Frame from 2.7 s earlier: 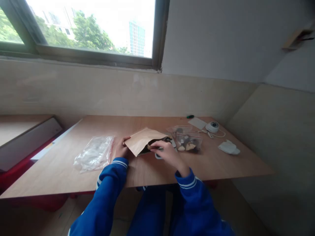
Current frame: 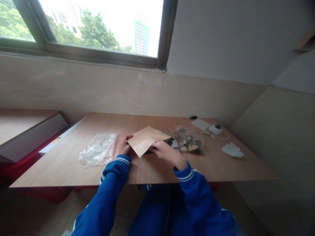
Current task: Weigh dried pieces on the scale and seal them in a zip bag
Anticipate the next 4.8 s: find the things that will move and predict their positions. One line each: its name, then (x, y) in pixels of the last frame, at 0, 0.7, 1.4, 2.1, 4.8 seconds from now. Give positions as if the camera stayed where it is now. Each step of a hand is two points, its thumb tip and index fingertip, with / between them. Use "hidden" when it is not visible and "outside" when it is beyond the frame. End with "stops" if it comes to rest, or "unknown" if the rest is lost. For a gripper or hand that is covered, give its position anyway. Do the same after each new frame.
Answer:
brown paper pouch with red label: (146, 140) (144, 132) (143, 131) (140, 127) (137, 126)
pale brown dried slice: hidden (179, 146) (183, 148) (184, 147) (174, 141)
left hand: (134, 142)/(132, 136) (133, 142)/(132, 138) (134, 142)/(132, 138) (135, 141)/(132, 137) (107, 149)/(105, 151)
right hand: (150, 148)/(146, 150) (181, 141)/(179, 140) (189, 146)/(189, 144) (188, 147)/(188, 144) (182, 143)/(180, 142)

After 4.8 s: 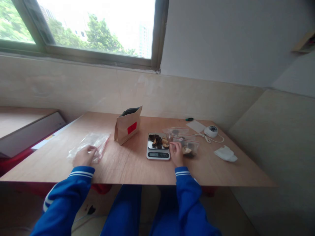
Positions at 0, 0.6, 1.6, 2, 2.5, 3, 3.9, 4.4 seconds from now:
clear zip bag: (94, 147) (136, 142) (141, 144) stops
pale brown dried slice: (165, 142) (164, 142) (164, 142) (161, 143) (162, 137) (142, 144) hidden hidden
left hand: (96, 148)/(94, 150) (138, 163)/(141, 153) (135, 148)/(135, 146) stops
right hand: (172, 145)/(170, 144) (142, 155)/(141, 149) (158, 146)/(161, 137) (162, 144)/(159, 141) (162, 138)/(162, 135) (143, 141)/(144, 134) (169, 144)/(170, 141) (156, 144)/(160, 135)

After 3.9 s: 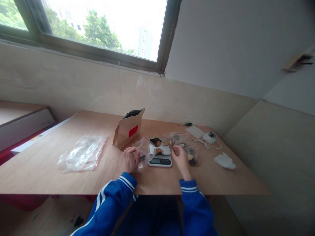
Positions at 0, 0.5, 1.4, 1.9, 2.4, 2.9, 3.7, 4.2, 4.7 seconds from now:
dark and tan dried slice: (158, 142) (158, 142) (165, 145) (144, 146) hidden hidden hidden hidden hidden
right hand: (172, 150)/(172, 147) (158, 149)/(162, 140) (161, 145)/(162, 142) (147, 149)/(146, 143) (154, 142)/(155, 138) (158, 141)/(156, 139) (150, 146)/(150, 143) (152, 141)/(150, 141) (143, 154)/(149, 145)

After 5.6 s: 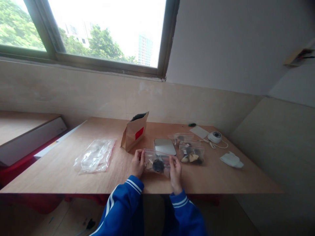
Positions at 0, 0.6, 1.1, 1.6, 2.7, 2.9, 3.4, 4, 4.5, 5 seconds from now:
clear zip bag: (157, 163) (160, 163) (161, 164) (160, 165) (160, 166) (160, 166) (159, 166) (159, 166) stops
left hand: (144, 153)/(144, 154) (148, 153)/(147, 154) (149, 153)/(148, 154) (150, 154)/(149, 154) (151, 155)/(150, 155) (151, 155)/(149, 156) (151, 155)/(149, 155) (152, 156)/(150, 156) (153, 157)/(152, 157) (153, 159)/(150, 154)
right hand: (171, 157)/(169, 157) (176, 156)/(173, 156) (176, 157)/(174, 158) (172, 158)/(171, 158) (171, 159)/(170, 159) (170, 159)/(169, 159) (168, 160)/(167, 159) stops

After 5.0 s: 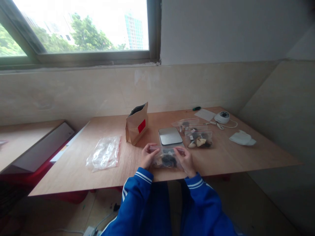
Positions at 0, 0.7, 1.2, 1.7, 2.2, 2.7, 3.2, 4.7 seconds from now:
clear zip bag: (167, 158) (167, 159) (166, 159) (167, 160) (166, 160) (165, 160) (164, 161) (199, 140)
left hand: (159, 149)/(156, 145) (161, 150)/(160, 149) (160, 150)/(159, 150) (163, 152)/(162, 152) (163, 152)/(162, 152) (163, 152)/(163, 151) (162, 152)/(161, 151) (148, 144)/(161, 154)
right hand: (174, 149)/(174, 150) (173, 151)/(173, 150) (172, 151)/(172, 150) (171, 152)/(171, 153) (170, 154)/(170, 154) (167, 152)/(167, 152) (164, 152)/(164, 153) (214, 130)/(208, 135)

